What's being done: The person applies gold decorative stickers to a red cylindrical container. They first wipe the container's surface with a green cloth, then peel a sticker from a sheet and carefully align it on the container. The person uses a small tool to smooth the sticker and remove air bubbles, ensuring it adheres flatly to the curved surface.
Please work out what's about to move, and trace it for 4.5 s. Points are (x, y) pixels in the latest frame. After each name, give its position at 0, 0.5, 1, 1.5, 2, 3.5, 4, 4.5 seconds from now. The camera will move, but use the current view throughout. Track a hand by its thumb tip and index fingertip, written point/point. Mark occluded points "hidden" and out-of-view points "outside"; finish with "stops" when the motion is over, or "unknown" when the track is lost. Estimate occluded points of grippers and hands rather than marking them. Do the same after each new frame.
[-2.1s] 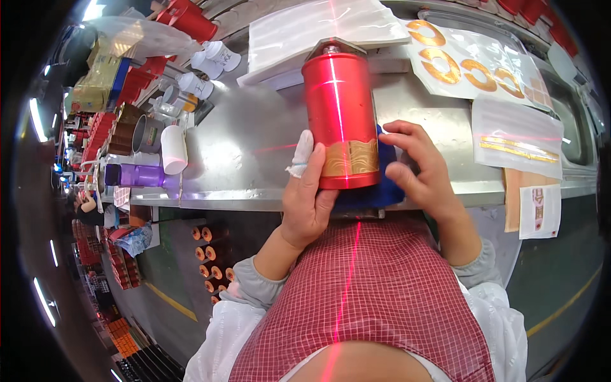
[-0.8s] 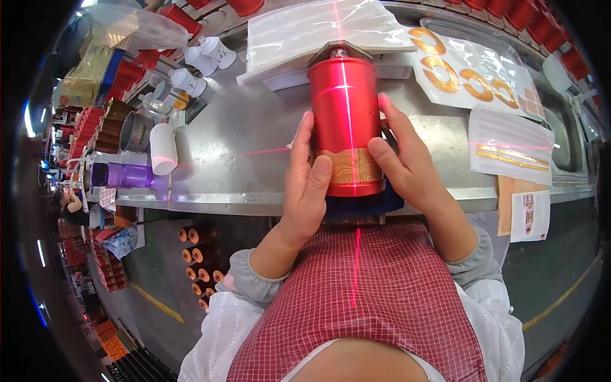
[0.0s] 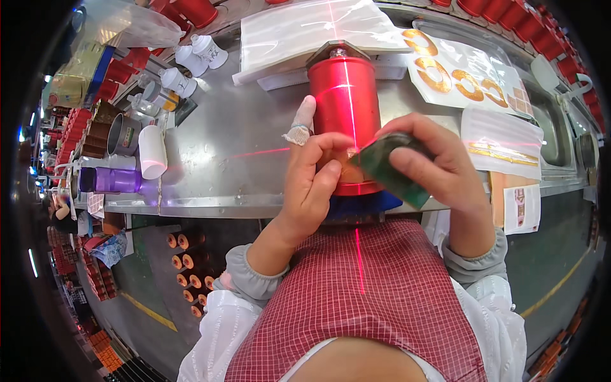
green scraper: (390, 167) (389, 158) (385, 136) (382, 132) (410, 157) (396, 165) (418, 171) (383, 179)
left hand: (330, 163)/(342, 138) (322, 162)/(334, 158) (325, 166)/(324, 133) (359, 196)/(324, 137) (355, 202)/(351, 162) (350, 167)/(314, 108) (346, 155)/(315, 107) (352, 193)/(327, 126)
right hand: (399, 150)/(389, 126) (368, 187)/(358, 154) (342, 179)/(365, 152) (355, 158)/(370, 161) (385, 186)/(391, 144) (375, 193)/(376, 152) (415, 173)/(410, 137) (392, 168)/(378, 144)

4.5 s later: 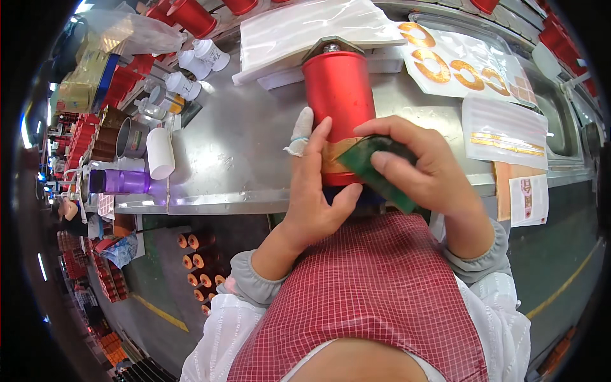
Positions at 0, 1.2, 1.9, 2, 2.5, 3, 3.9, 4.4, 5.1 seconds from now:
green scraper: (378, 168) (386, 158) hidden hidden hidden (401, 160) (390, 160) (389, 161) (379, 170)
left hand: (350, 185)/(322, 120) (335, 163)/(336, 155) (341, 161)/(309, 114) (335, 166)/(305, 118) (342, 153)/(308, 111) (342, 154)/(307, 110) (342, 152)/(307, 106) (332, 159)/(295, 117) (362, 184)/(318, 124)
right hand: (387, 157)/(371, 133) (363, 194)/(350, 161) (370, 194)/(368, 145) (371, 194)/(368, 145) unknown

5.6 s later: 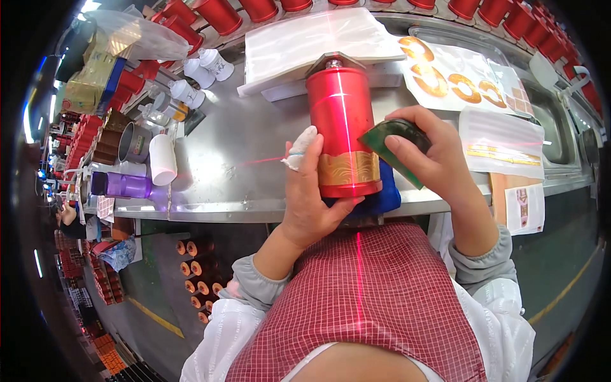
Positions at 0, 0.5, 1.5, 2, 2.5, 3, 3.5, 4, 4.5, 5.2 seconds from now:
red cylindrical bottle: (342, 128) (342, 118) (344, 114) (344, 115) (350, 128) (345, 130) (342, 114) (344, 118) (345, 121) (341, 129)
green scraper: (394, 148) (404, 157) (396, 138) (402, 146) (405, 160) (386, 172) (406, 169) (408, 165) (393, 139) (379, 134)
gold band sticker: (348, 169) (366, 169) (364, 166) (367, 167) (361, 168) (345, 167) (370, 168) (376, 171) (359, 168) (350, 171)
left hand: (360, 196)/(321, 139) (358, 167)/(374, 129) (350, 162)/(368, 122) (352, 165)/(372, 123) (350, 175)/(353, 136) (334, 170)/(338, 137) (357, 169)/(369, 144) (370, 178)/(374, 154) (330, 157)/(339, 132) (326, 168)/(325, 140)
right hand: (390, 145)/(390, 125) (400, 152)/(400, 135) (390, 140)/(389, 121) (397, 143)/(396, 126) (402, 158)/(399, 142) (388, 173)/(383, 154) (405, 165)/(403, 150) (404, 162)/(403, 146) (388, 138)/(385, 120) (372, 137)/(356, 123)

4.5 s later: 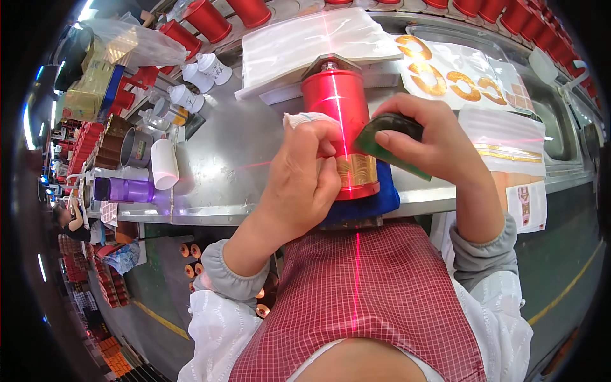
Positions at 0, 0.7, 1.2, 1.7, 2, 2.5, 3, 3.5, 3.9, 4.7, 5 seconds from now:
green scraper: (390, 140) (375, 136) (381, 121) (399, 130) (393, 131) (382, 134) (369, 137) (383, 135) (383, 136) hidden hidden
gold band sticker: (355, 171) (347, 173) (347, 171) (359, 170) (363, 173) (364, 174) (332, 173) (346, 170) (350, 170) stops
left hand: (326, 161)/(334, 136) (323, 170)/(321, 143) (324, 171)/(324, 145) (322, 176)/(327, 170) (321, 179)/(324, 170) (326, 173)/(331, 165) (329, 179)/(322, 147) (358, 196)/(327, 143) (359, 197)/(325, 144) (348, 199)/(323, 155) (347, 207)/(336, 153)
right hand: (383, 139)/(381, 121) (368, 139)/(351, 125) (369, 129)/(358, 114) (392, 126)/(380, 89) (358, 157)/(356, 122) (356, 156)/(354, 129) (354, 166)/(362, 166) (357, 164)/(377, 164) (360, 163)/(375, 165) (369, 196)/(374, 145) (370, 195)/(375, 144)

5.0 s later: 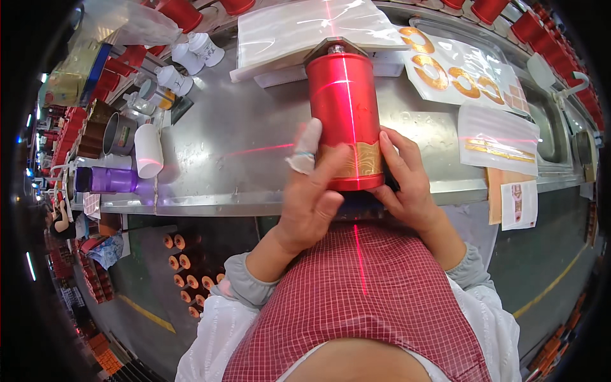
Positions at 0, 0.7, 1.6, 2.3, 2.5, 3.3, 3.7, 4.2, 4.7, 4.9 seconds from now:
green scraper: hidden hidden hidden hidden (417, 144) (389, 142) (393, 150) (404, 157) (404, 152) (349, 143)
gold band sticker: (355, 160) (348, 159) (349, 161) (360, 161) (350, 160) (347, 160) (342, 159) (358, 159) (357, 163) (346, 160)
left hand: (351, 197)/(340, 140) (342, 160)/(313, 109) (356, 196)/(322, 131) (358, 197)/(348, 141) (329, 166)/(319, 124) (341, 149)/(315, 106) (349, 154)/(315, 105) (357, 200)/(349, 166) (353, 184)/(360, 131) (354, 195)/(318, 118)
right hand: (370, 185)/(379, 133) (367, 183)/(379, 133) (367, 186)/(377, 135) (380, 182)/(382, 135) (415, 143)/(412, 111) (388, 131)/(377, 112) (390, 141)/(380, 124) (406, 147)/(400, 127) (404, 155)/(403, 136) (374, 174)/(370, 163)

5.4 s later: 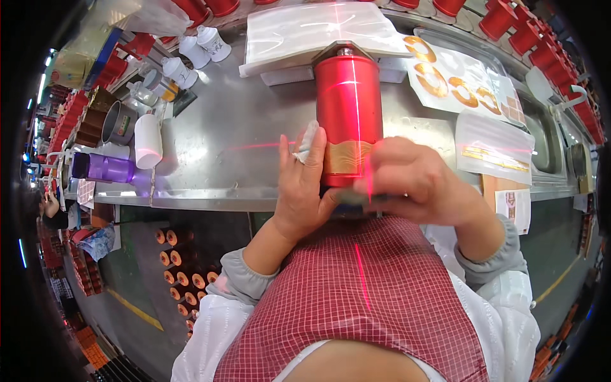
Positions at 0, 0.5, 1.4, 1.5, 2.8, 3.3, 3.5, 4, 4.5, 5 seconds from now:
green scraper: (358, 198) (386, 147) (391, 143) (392, 138) (390, 115) (385, 150) (383, 130) (385, 176) (375, 193) (387, 171)
left hand: (359, 193)/(320, 128) (362, 191)/(318, 128) (345, 193)/(346, 186) (346, 192)/(347, 184) (364, 189)/(319, 128) (362, 191)/(313, 129) stops
right hand: (380, 180)/(376, 174) (384, 156)/(380, 143) (389, 154)/(390, 136) (388, 149)/(390, 131) (380, 150)/(380, 136) (383, 150)/(386, 139) (387, 140)/(392, 128) (383, 154)/(385, 140) (383, 174)/(383, 162) (384, 171)/(385, 156)

